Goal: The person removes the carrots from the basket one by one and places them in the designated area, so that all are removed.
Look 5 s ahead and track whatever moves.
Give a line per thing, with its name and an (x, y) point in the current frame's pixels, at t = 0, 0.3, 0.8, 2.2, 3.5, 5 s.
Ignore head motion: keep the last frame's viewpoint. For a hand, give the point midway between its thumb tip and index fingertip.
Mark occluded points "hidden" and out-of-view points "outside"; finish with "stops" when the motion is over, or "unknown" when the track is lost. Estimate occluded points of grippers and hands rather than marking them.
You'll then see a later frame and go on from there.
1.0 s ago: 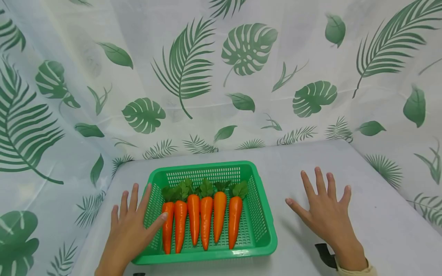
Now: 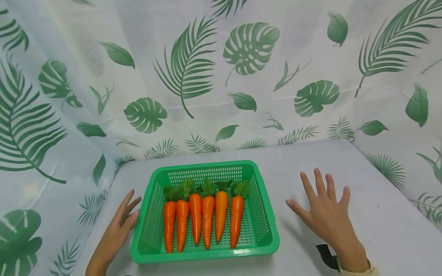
right hand: (301, 187) (300, 188) (304, 189) (281, 170) (251, 176) (241, 188)

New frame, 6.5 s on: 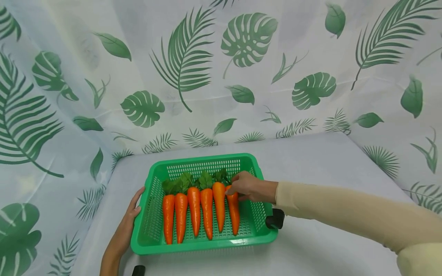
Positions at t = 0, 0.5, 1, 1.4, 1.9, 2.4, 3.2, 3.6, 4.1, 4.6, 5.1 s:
dark orange carrot: (233, 205) (232, 204) (229, 203) (229, 201) (228, 195) (227, 192) (238, 191) (249, 189) (268, 183) (281, 183) (281, 192)
right hand: (236, 187) (235, 189) (237, 188) (238, 185) (237, 179) (235, 176) (245, 176) (254, 172) (272, 167) (285, 167) (284, 177)

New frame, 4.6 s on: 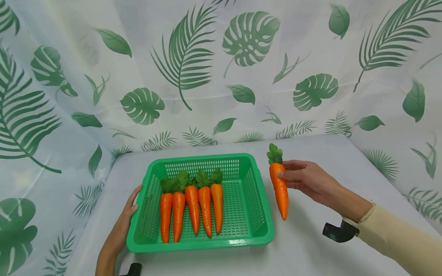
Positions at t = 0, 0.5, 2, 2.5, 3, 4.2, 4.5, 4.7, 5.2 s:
dark orange carrot: (280, 185) (279, 191) (277, 203) (277, 204) (281, 204) (281, 207) stops
right hand: (284, 168) (284, 178) (281, 192) (282, 190) (287, 181) (281, 162) (276, 160) (274, 158) (260, 153)

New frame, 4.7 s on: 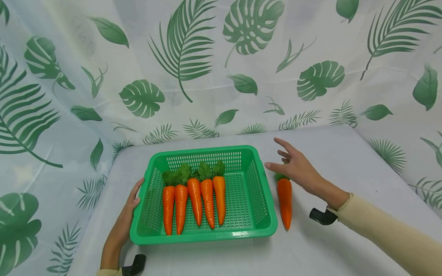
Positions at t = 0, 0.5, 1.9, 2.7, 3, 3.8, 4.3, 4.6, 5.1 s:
right hand: (277, 151) (263, 146) (227, 158) (218, 171) (219, 174) (221, 179) (223, 179) (223, 179) (222, 173)

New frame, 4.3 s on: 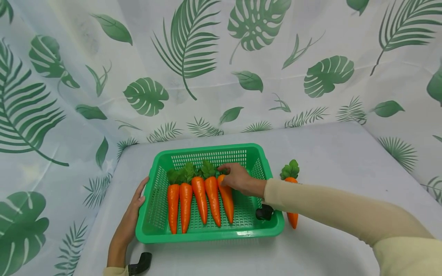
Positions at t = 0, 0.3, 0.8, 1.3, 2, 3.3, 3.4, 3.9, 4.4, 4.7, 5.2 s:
light orange carrot: (226, 194) (226, 193) (225, 189) (224, 185) (232, 182) (241, 180) (241, 180) (247, 179) (264, 174) (273, 175) (293, 179)
right hand: (228, 178) (228, 178) (227, 172) (226, 169) (234, 164) (242, 161) (243, 161) (249, 158) (265, 153) (275, 155) (293, 158)

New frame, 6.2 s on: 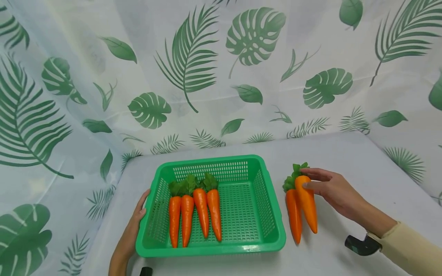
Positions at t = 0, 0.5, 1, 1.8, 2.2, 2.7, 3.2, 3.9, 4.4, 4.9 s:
right hand: (308, 177) (312, 180) (310, 183) (306, 184) (306, 184) (311, 180) (317, 172) (313, 158) (308, 154) (303, 153)

